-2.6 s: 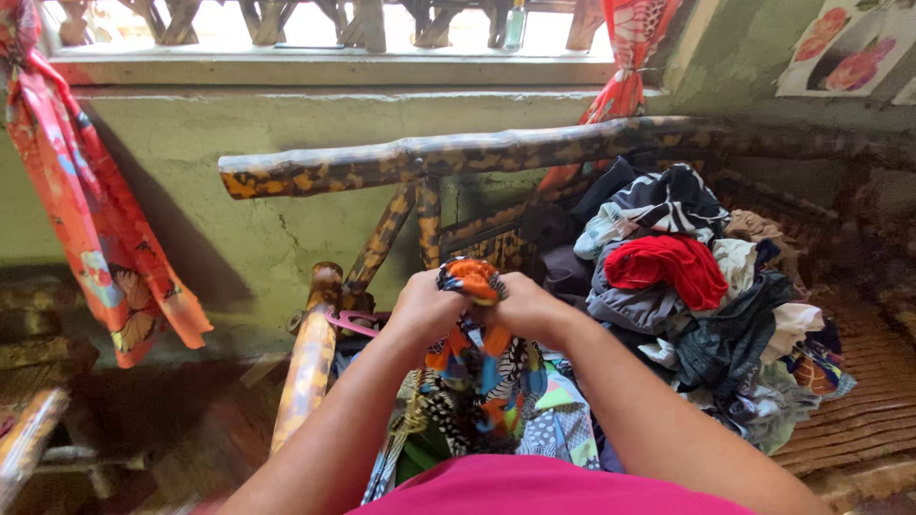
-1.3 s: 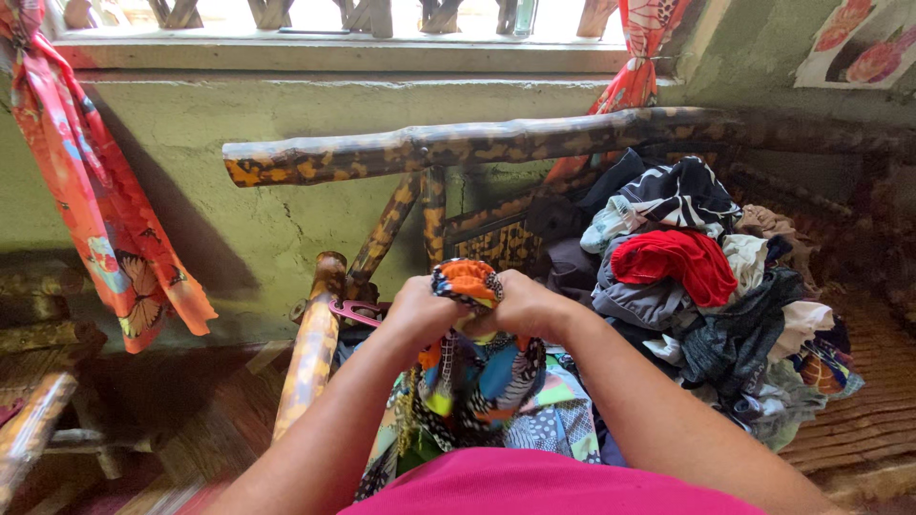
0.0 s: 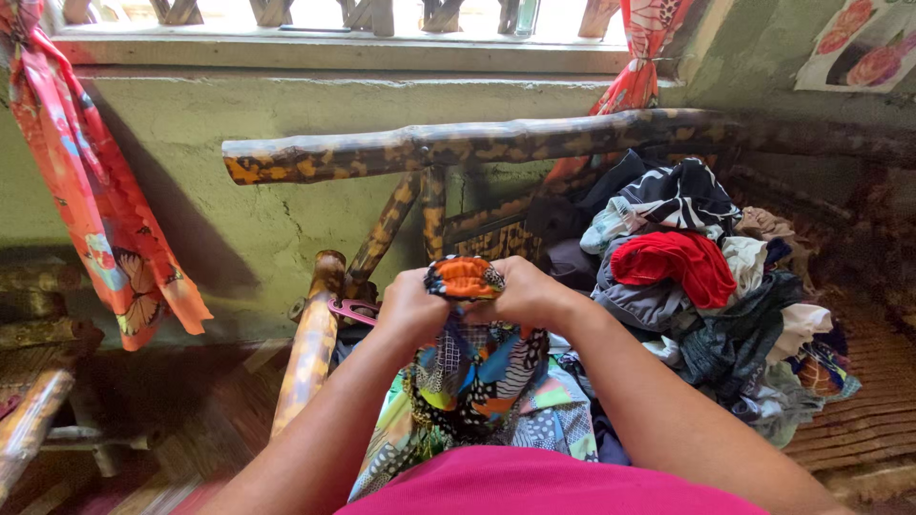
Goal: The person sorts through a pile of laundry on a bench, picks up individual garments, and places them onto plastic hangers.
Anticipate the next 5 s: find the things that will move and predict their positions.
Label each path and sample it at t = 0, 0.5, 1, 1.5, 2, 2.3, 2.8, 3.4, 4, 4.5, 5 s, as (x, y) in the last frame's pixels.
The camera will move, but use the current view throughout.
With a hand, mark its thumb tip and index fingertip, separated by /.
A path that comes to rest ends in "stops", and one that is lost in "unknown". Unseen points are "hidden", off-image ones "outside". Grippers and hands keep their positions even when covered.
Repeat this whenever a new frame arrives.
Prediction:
multicolored patterned garment: (469, 372) (473, 372) (476, 362) (481, 359) (490, 371) (479, 368) (475, 372) (474, 372) (481, 363) stops
left hand: (455, 294)/(458, 288) (457, 302)/(447, 295) (488, 296)/(466, 277) (463, 282)/(452, 264) (506, 307)/(475, 243) (460, 291)/(454, 272) (466, 297)/(464, 277) (453, 287)/(446, 271) (487, 286)/(472, 274) (459, 288)/(453, 279) (452, 298)/(446, 278)
right hand: (466, 320)/(464, 298) (466, 300)/(456, 286) (478, 259)/(467, 245) (502, 257)/(491, 239) (491, 279)/(490, 254) (477, 320)/(486, 298) (476, 299)/(470, 297) (470, 284)/(470, 275) (466, 288)/(467, 281) (469, 303)/(472, 279) (469, 298)/(472, 282)

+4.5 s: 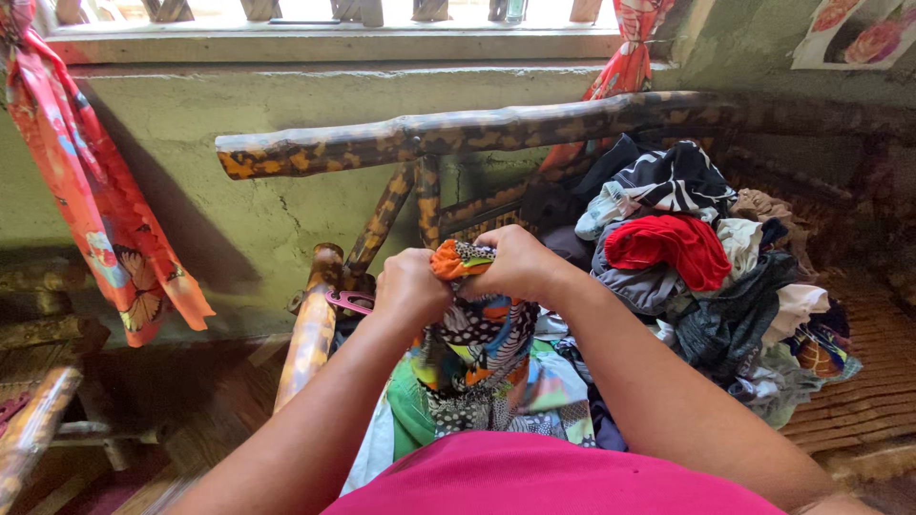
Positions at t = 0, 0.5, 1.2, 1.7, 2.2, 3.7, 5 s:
left hand: (452, 278)/(446, 269) (446, 288)/(439, 269) (456, 298)/(449, 287) (458, 299)/(443, 276) (465, 262)/(454, 244) (464, 263)/(444, 251) (467, 268)/(462, 258)
right hand: (462, 293)/(465, 269) (462, 288)/(466, 272) (458, 302)/(461, 290) (468, 281)/(471, 265) (483, 249)/(481, 232) (471, 278)/(475, 262) (484, 272)/(491, 260)

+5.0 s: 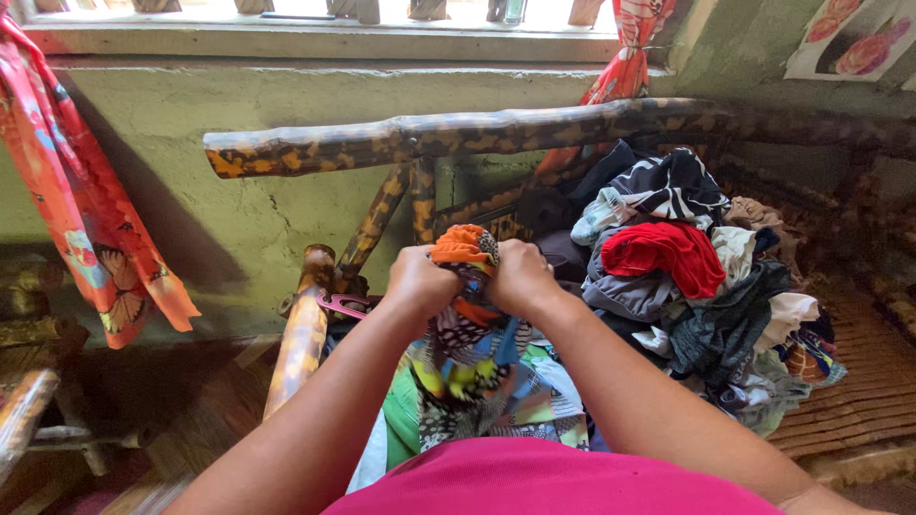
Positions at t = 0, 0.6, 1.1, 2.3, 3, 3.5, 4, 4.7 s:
multicolored patterned garment: (472, 348) (473, 345) (476, 344) (462, 341) (466, 341) (462, 339) stops
left hand: (466, 273)/(460, 263) (463, 263)/(453, 252) (460, 274)/(452, 248) (464, 255)/(447, 249) (458, 242)/(447, 237) (444, 249)/(431, 241) (439, 245)/(425, 240) (437, 253)/(435, 241)
right hand: (482, 276)/(489, 264) (478, 262)/(483, 247) (501, 241)/(494, 219) (473, 249)/(477, 243) (471, 254)/(476, 244) (454, 266)/(470, 251) (455, 264)/(449, 247) (449, 283)/(447, 265)

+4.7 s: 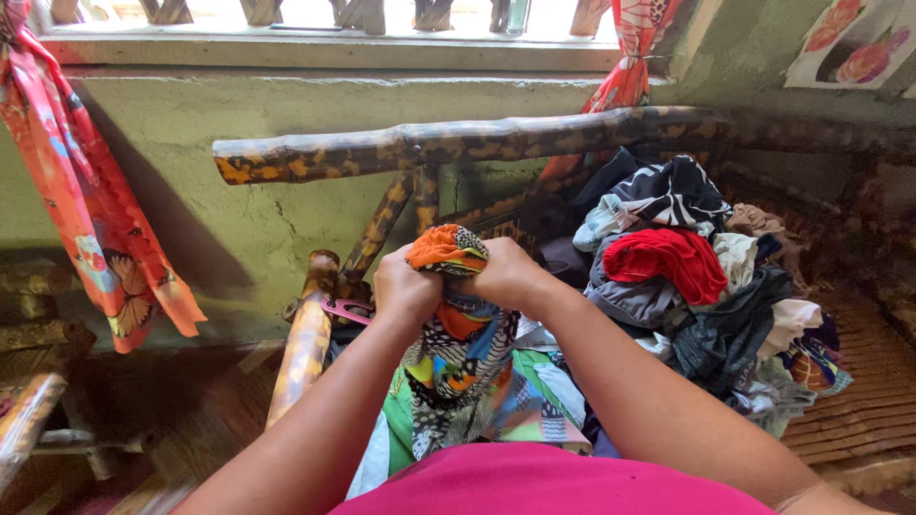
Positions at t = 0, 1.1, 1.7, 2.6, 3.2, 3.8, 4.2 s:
multicolored patterned garment: (458, 346) (482, 335) (461, 334) (466, 353) (460, 353) stops
left hand: (438, 258)/(436, 246) (468, 270)/(487, 269) (435, 240)/(473, 253) (483, 238)/(474, 240) (440, 228)/(448, 245) (443, 234)/(453, 239) (451, 229)/(448, 240)
right hand: (450, 288)/(448, 269) (484, 263)/(460, 249) (481, 263)/(480, 223) (483, 222)/(478, 237) (494, 251)/(504, 232) (500, 217)/(488, 220) (497, 229)/(495, 218)

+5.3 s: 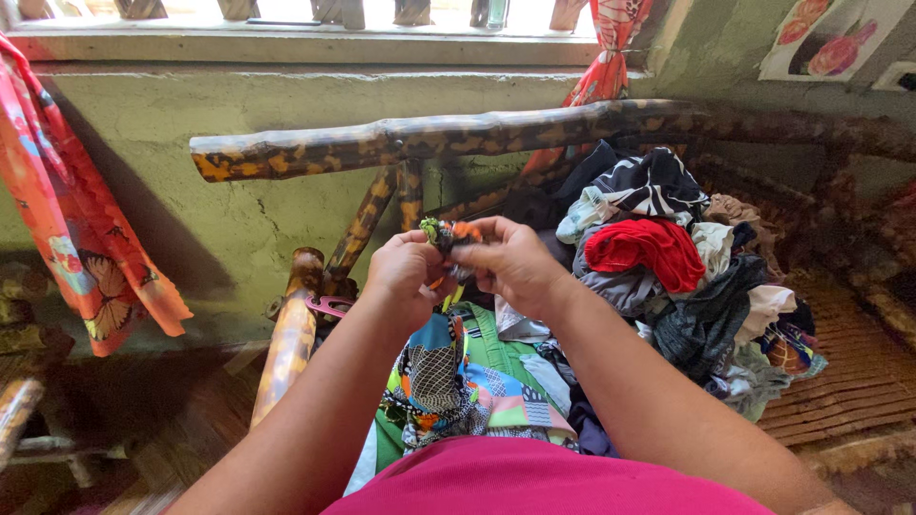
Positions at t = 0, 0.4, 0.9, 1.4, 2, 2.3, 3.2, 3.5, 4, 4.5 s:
multicolored patterned garment: (438, 365) (435, 368) (434, 360) (437, 363) (421, 298) (403, 310) (466, 214) (458, 218) (440, 322) (462, 339)
left hand: (439, 257)/(429, 232) (443, 245)/(439, 229) (423, 254)/(418, 245) (463, 248)/(469, 234) (382, 56)/(381, 51) (407, 188)/(394, 171) (393, 76)/(432, 71) (364, 117)/(406, 108) (376, 336)/(364, 308) (470, 256)/(472, 253)
right hand: (461, 251)/(463, 234) (484, 258)/(475, 248) (486, 250)/(493, 247) (492, 230)/(483, 227) (438, 322)/(440, 261) (427, 292)/(420, 294) (547, 262)/(545, 260) (597, 184)/(543, 187) (538, 230)/(517, 234) (509, 317)/(510, 297)

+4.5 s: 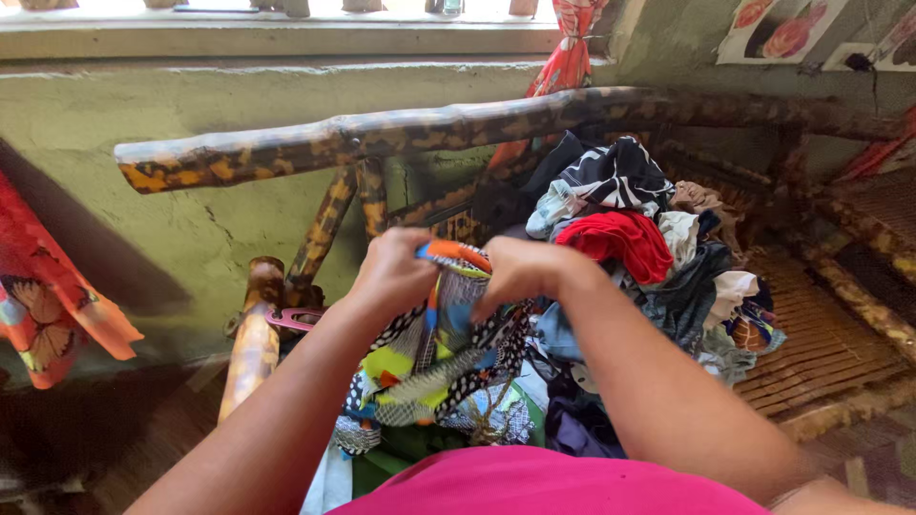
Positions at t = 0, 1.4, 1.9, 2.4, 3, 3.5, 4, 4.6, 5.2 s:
multicolored patterned garment: (437, 343) (434, 293) (441, 301) (448, 330) (442, 335) (449, 334) (453, 335) (455, 337) (456, 343)
left hand: (439, 257)/(441, 253) (393, 223)/(405, 199) (446, 206)/(450, 198) (418, 281)/(417, 260) (432, 275)/(429, 278) (427, 289)/(422, 291) (448, 310)/(434, 290) (436, 286)/(428, 272) (473, 339)/(477, 307)
right hand: (483, 316)/(483, 296) (507, 240)/(491, 229) (489, 274)/(477, 244) (473, 297)/(454, 275) (460, 297)/(446, 275) (466, 277)/(454, 268) (469, 271)/(455, 268) (465, 283)/(447, 269) (470, 293)/(455, 273)

